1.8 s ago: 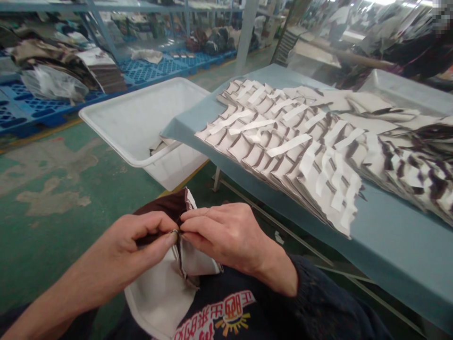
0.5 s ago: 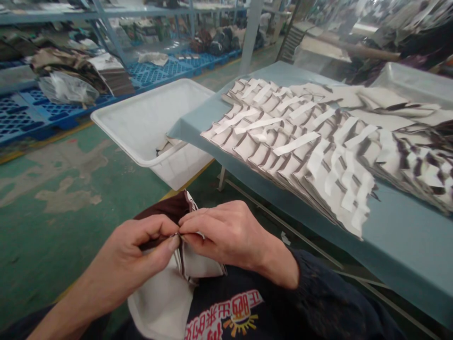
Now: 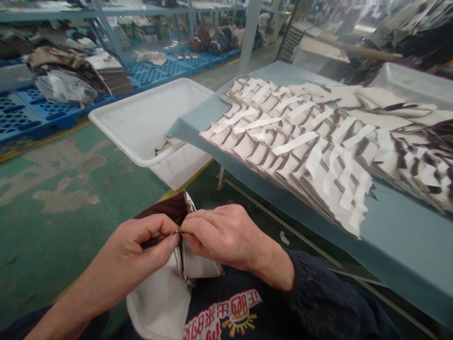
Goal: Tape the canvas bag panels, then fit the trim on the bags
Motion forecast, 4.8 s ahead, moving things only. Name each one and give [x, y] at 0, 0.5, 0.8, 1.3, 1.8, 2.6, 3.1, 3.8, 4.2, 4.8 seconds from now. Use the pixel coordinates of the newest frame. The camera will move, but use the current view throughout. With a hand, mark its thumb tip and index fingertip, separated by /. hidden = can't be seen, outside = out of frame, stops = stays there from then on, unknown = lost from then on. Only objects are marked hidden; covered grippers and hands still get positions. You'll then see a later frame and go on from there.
cream canvas bag with brown lining: [173, 263] [170, 269] [172, 269] [170, 262] [176, 264] [194, 255] [194, 254] [178, 258] [178, 265] [182, 259]
left hand: [177, 234]/[169, 254] [173, 247]/[157, 266] [171, 239]/[174, 249] [166, 234]/[167, 248] [169, 229]/[168, 243] [166, 241]/[187, 239] unknown
right hand: [185, 228]/[189, 237] [190, 240]/[185, 247] [187, 232]/[184, 237] [179, 238]/[184, 237] [188, 234]/[190, 237] [194, 240]/[204, 239] [203, 236]/[205, 241] [188, 233]/[188, 238] [183, 241]/[187, 250] [203, 226]/[216, 220]

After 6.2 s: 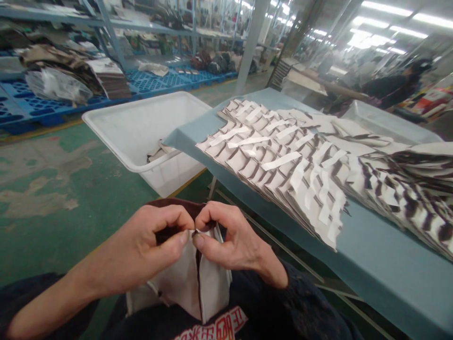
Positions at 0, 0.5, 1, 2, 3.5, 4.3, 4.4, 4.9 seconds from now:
cream canvas bag with brown lining: [185, 266] [186, 265] [189, 261] [194, 260] [190, 261] stops
left hand: [181, 232]/[183, 248] [181, 242]/[164, 254] [171, 235]/[170, 248] [172, 231]/[174, 244] [174, 237]/[173, 248] [188, 248]/[167, 263] [187, 247]/[166, 263] [174, 247]/[152, 274]
right hand: [193, 240]/[202, 238] [180, 246]/[193, 244] [186, 234]/[189, 241] [185, 235]/[186, 237] [185, 239]/[187, 246] [191, 246]/[184, 248] [190, 246]/[185, 247] [193, 246]/[207, 233]

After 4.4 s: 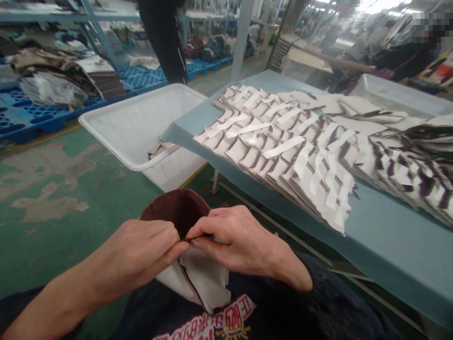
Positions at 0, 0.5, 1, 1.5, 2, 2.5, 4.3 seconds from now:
cream canvas bag with brown lining: [188, 255] [190, 255] [193, 256] [210, 260] [209, 256] [208, 251] [200, 254]
left hand: [186, 242]/[168, 259] [174, 242]/[154, 270] [155, 233]/[150, 244] [194, 231]/[197, 242] [191, 226]/[191, 244] [195, 220]/[197, 240] [173, 233]/[180, 239]
right hand: [192, 240]/[187, 242] [195, 240]/[208, 227] [186, 266]/[215, 239] [181, 273]/[210, 234] [195, 254]/[209, 233] [201, 232]/[208, 229] [195, 234]/[196, 238]

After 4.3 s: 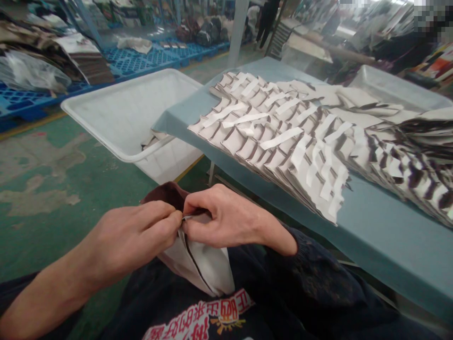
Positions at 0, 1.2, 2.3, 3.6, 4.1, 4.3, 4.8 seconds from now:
cream canvas bag with brown lining: [194, 246] [189, 242] [187, 246] [185, 251] [177, 251] [173, 248] [165, 247]
left hand: [165, 225]/[173, 231] [178, 226]/[169, 242] [185, 233]/[173, 249] [183, 265]/[171, 303] [157, 213]/[136, 240] [158, 212]/[142, 238] [151, 232]/[143, 248]
right hand: [189, 226]/[190, 230] [194, 224]/[189, 231] [187, 229]/[194, 240] [221, 203]/[203, 211] [205, 204]/[201, 226] [179, 246]/[191, 235] [169, 253]/[166, 262]

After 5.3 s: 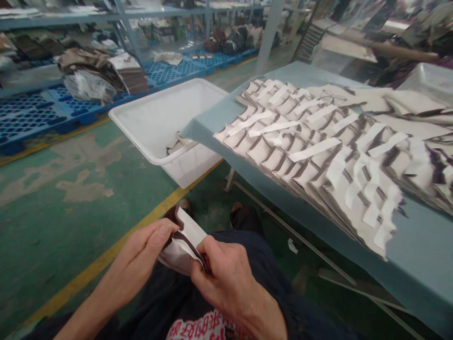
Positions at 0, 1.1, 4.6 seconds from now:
cream canvas bag with brown lining: [184, 246] [201, 260] hidden
left hand: [171, 223]/[179, 242] [199, 234]/[203, 249] unknown
right hand: [200, 261]/[199, 264] [203, 230]/[207, 236] [249, 85]/[253, 93]

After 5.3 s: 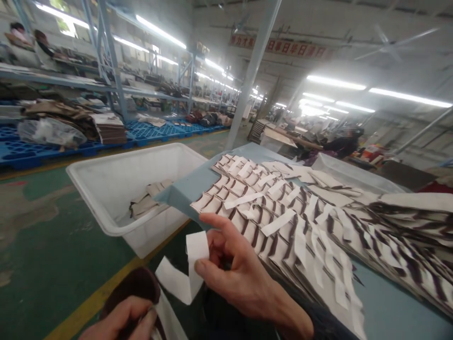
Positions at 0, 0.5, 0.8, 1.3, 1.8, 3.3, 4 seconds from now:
white tape strip: [188, 274] outside outside outside outside outside outside
right hand: [193, 269]/[193, 221] outside/[201, 311] outside/[200, 316] outside outside outside outside

